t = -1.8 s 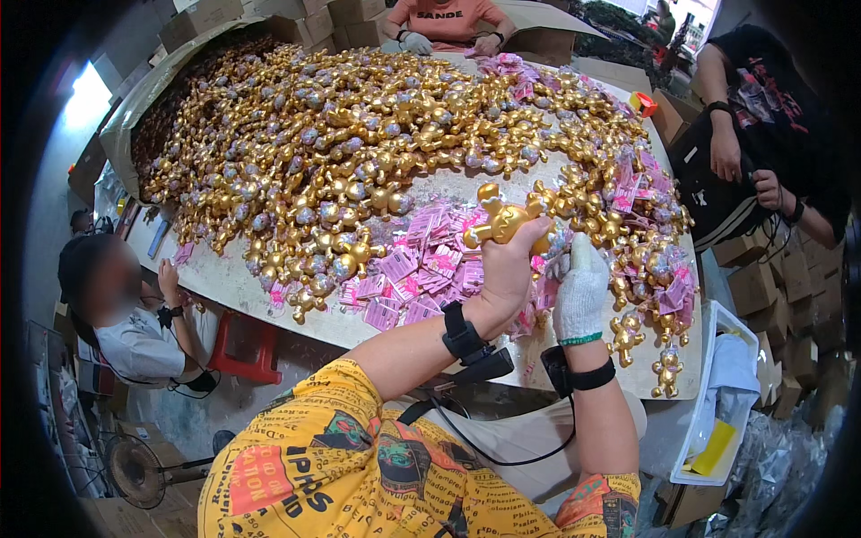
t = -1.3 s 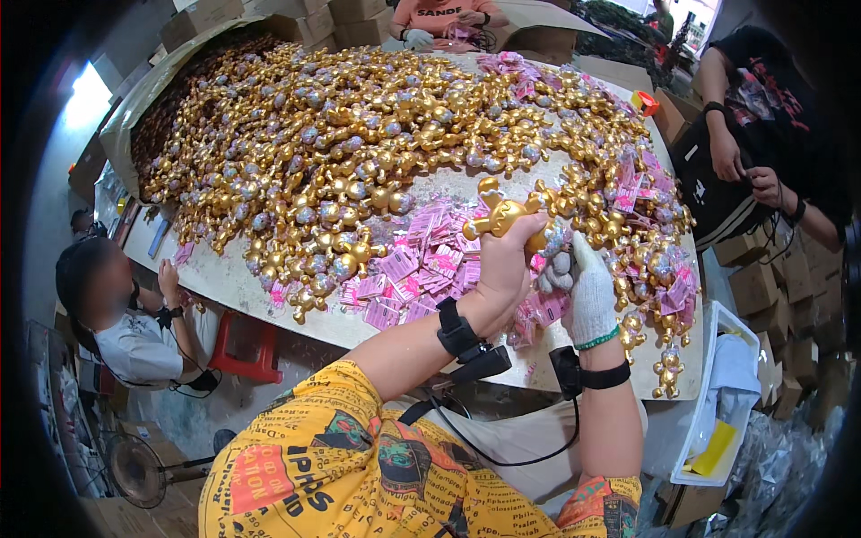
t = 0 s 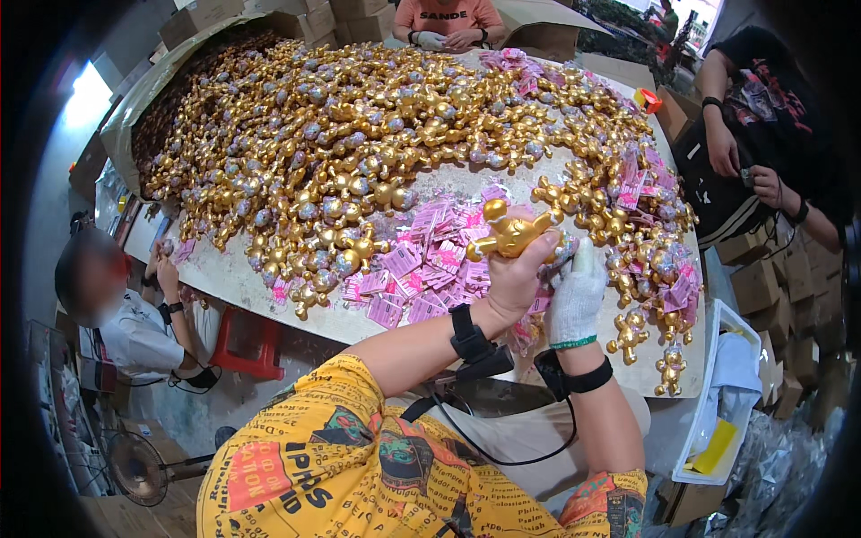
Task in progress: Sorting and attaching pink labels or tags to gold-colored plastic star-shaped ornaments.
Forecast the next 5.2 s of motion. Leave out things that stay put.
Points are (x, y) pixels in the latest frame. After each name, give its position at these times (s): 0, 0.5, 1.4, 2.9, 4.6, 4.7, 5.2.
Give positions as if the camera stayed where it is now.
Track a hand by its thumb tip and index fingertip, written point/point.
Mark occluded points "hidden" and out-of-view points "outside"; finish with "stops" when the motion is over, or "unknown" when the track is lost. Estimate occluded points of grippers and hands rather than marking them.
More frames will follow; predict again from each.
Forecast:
gold bear-shaped ornament: (518, 233) (518, 247) (511, 219) (521, 216) (531, 214) (532, 214) (525, 215)
bunch of pink tags on strings: (533, 316) (530, 317) (534, 302) (541, 307) (540, 301) (542, 302) (546, 296)
left hand: (554, 240)/(542, 224) (553, 246)/(543, 234) (534, 214)/(536, 215) (548, 213)/(547, 208) (555, 211)/(550, 200) (554, 209)/(553, 205) (535, 201)/(540, 203)
right hand: (581, 244)/(560, 249) (574, 242)/(554, 251) (578, 234)/(559, 244) (598, 231)/(579, 247) (599, 228)/(577, 243) (600, 227)/(577, 238) (608, 228)/(580, 244)

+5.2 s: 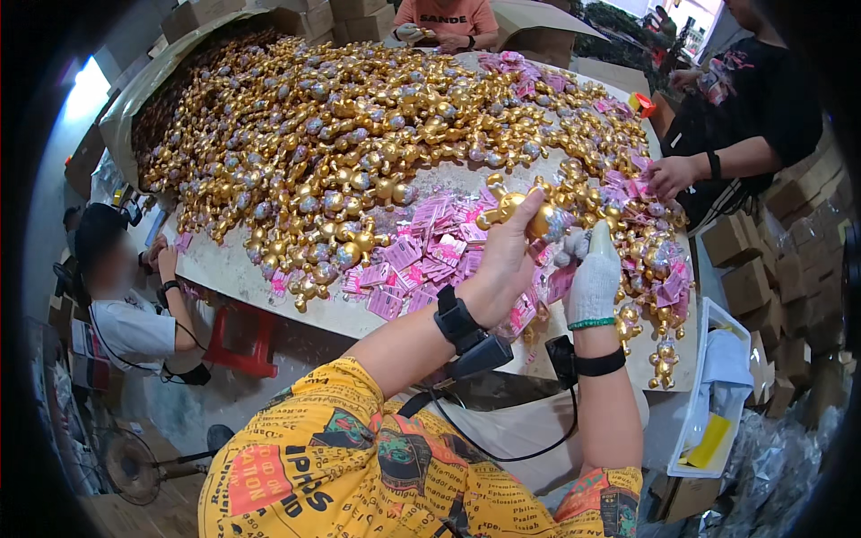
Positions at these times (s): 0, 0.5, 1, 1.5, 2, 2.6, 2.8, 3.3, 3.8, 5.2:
gold bear-shaped ornament: (526, 210) (538, 199) (554, 219) (530, 226) (524, 233) (521, 235) (518, 237) (518, 262) (551, 218) (575, 282)
bunch of pink tags on strings: (545, 288) (547, 286) (557, 294) (548, 302) (549, 298) (545, 301) (542, 302) (537, 306) (541, 299) (545, 250)
left hand: (536, 196)/(541, 199) (546, 203)/(545, 191) (551, 229)/(549, 178) (531, 232)/(528, 228) (520, 221)/(522, 228) (517, 224)/(517, 228) (521, 233)/(518, 235) (528, 271)/(523, 256) (550, 244)/(532, 208) (541, 230)/(555, 244)
right hand: (604, 224)/(578, 238) (600, 222)/(573, 222) (600, 218)/(585, 232) (598, 218)/(578, 237) (583, 222)/(575, 251) (580, 225)/(569, 250) (570, 233)/(561, 256) (562, 254)/(564, 235) (601, 216)/(585, 229) (568, 253)/(573, 227)

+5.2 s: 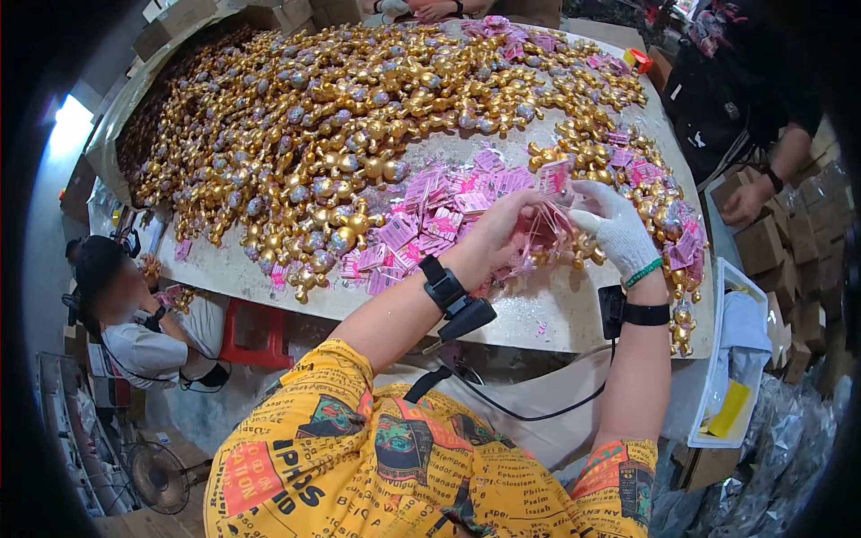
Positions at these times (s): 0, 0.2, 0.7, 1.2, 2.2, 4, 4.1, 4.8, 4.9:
bunch of pink tags on strings: (546, 215) (545, 214) (541, 217) (532, 210) (532, 237) (522, 245) stops
gold bear-shaped ornament: hidden hidden hidden hidden hidden (365, 215) (364, 214) (382, 181) (419, 188)
left hand: (540, 195)/(556, 208) (535, 193)/(547, 206) (519, 182)/(547, 200) (514, 185)/(543, 199) (552, 206)/(552, 206) (365, 231)/(352, 212) (364, 231)/(352, 211) (368, 163)/(394, 168) (399, 153)/(430, 164)
right hand: (570, 217)/(574, 189) (572, 218)/(576, 190) (597, 216)/(586, 187) (588, 199)/(581, 167) (561, 204)/(553, 190) (559, 199)/(549, 198) (559, 200)/(548, 198) (553, 195)/(536, 201) (541, 202)/(528, 207)

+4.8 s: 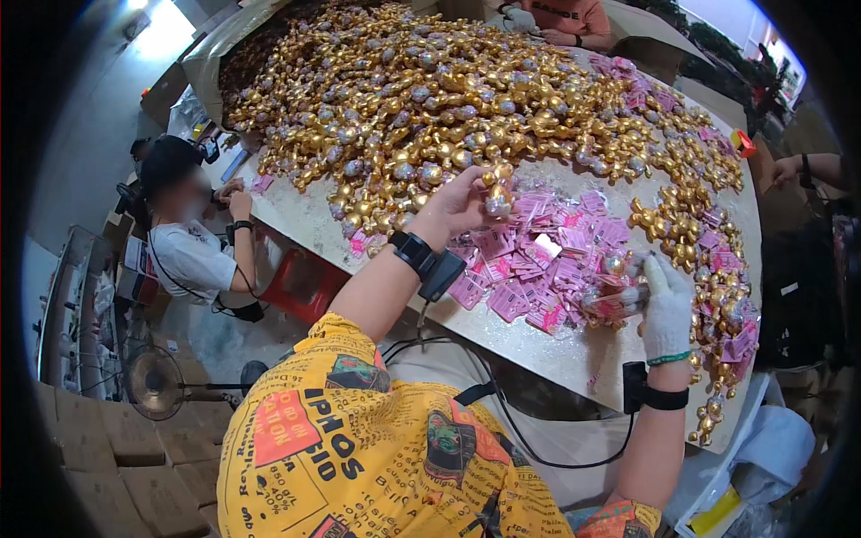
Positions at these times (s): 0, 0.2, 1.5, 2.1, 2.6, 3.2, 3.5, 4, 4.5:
bunch of pink tags on strings: (612, 295) (610, 295) (623, 290) (627, 285) (630, 285) (633, 289) stops
gold bear-shaped ornament: (496, 190) (531, 209) (611, 217) (618, 216) (618, 219) (618, 223) (616, 225) (618, 226) (622, 227)
left hand: (489, 168)/(511, 182) (523, 170)/(547, 191) (626, 209)/(636, 217) (636, 212)/(641, 216) (644, 221)/(640, 221) (639, 220)/(645, 226) (641, 226)/(644, 228) (644, 231)/(651, 229) (652, 234)/(654, 231)
right hand: (653, 261)/(636, 261) (640, 264)/(626, 264) (658, 261)/(644, 263) (667, 258)/(648, 269) (670, 257)/(653, 271) (678, 259)/(656, 271) (674, 260)/(654, 269) (672, 260)/(653, 263) (672, 262)/(659, 263)

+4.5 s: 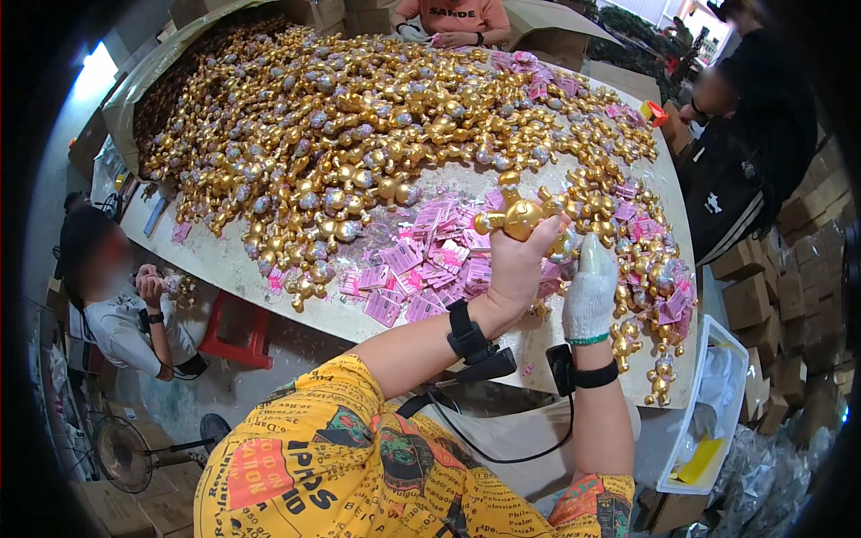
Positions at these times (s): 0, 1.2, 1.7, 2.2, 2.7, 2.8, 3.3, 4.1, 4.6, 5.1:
bunch of pink tags on strings: (546, 281) (545, 281) (544, 280) (544, 281) (538, 290) (537, 291) (532, 299) (536, 248) (527, 224) (532, 217)
gold bear-shaped ornament: (523, 218) (521, 220) (522, 219) (519, 224) (514, 237) (515, 237) (524, 221) (577, 295) stops
left hand: (554, 219)/(557, 216) (551, 222)/(554, 216) (546, 219)/(550, 214) (550, 225)/(553, 217) (554, 239)/(544, 225) (555, 240)/(543, 225) (557, 231)/(547, 219) (556, 204)/(561, 223) (543, 157)/(554, 174) (520, 153)/(531, 168)
right hand: (582, 242)/(569, 245) (582, 237)/(564, 246) (582, 236)/(570, 252) (582, 240)/(565, 261) (548, 264)/(559, 243) (548, 262)/(557, 242) (554, 246)/(553, 236) (604, 219)/(583, 219) (539, 266)/(548, 250) (602, 238)/(594, 237)

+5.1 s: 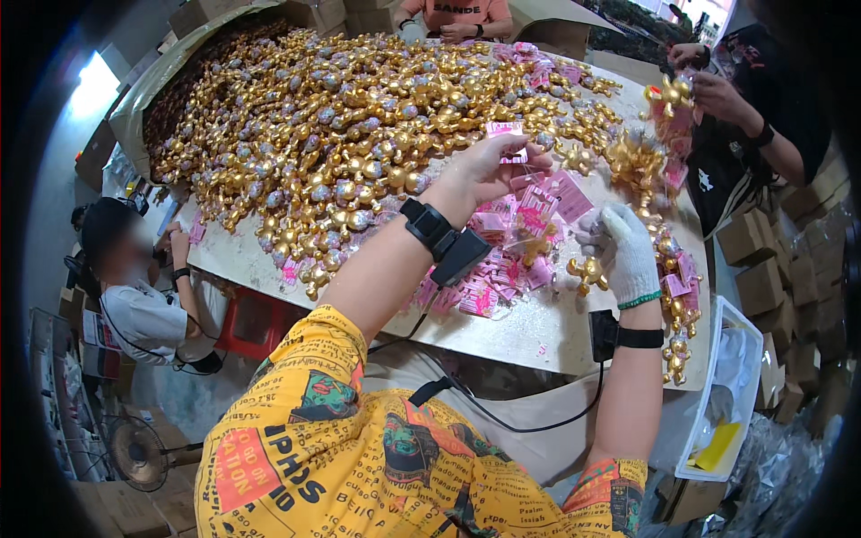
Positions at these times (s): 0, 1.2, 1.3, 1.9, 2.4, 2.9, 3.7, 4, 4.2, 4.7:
bunch of pink tags on strings: (538, 195) (533, 242) (529, 238) (527, 240) (531, 239) (531, 238) (534, 253) (536, 253) stops
gold bear-shaped ornament: hidden hidden hidden (360, 172) (381, 143) (504, 178) (514, 189) stops
left hand: (523, 134)/(534, 148) (400, 183)/(391, 182) (371, 195)/(369, 191) (356, 199)/(361, 189) (367, 145)/(367, 140) (485, 171)/(500, 169) (515, 192)/(537, 181) (516, 172)/(530, 178) (521, 177)/(535, 182) (524, 181)/(534, 187)
right hand: (608, 212)/(599, 212) (624, 212)/(619, 206) (617, 207)/(610, 201) (610, 207)/(595, 204) (610, 205)/(591, 208) (560, 227)/(557, 227) (559, 228)/(558, 224) (567, 220)/(560, 230) (566, 219)/(556, 235) (574, 214)/(561, 235)

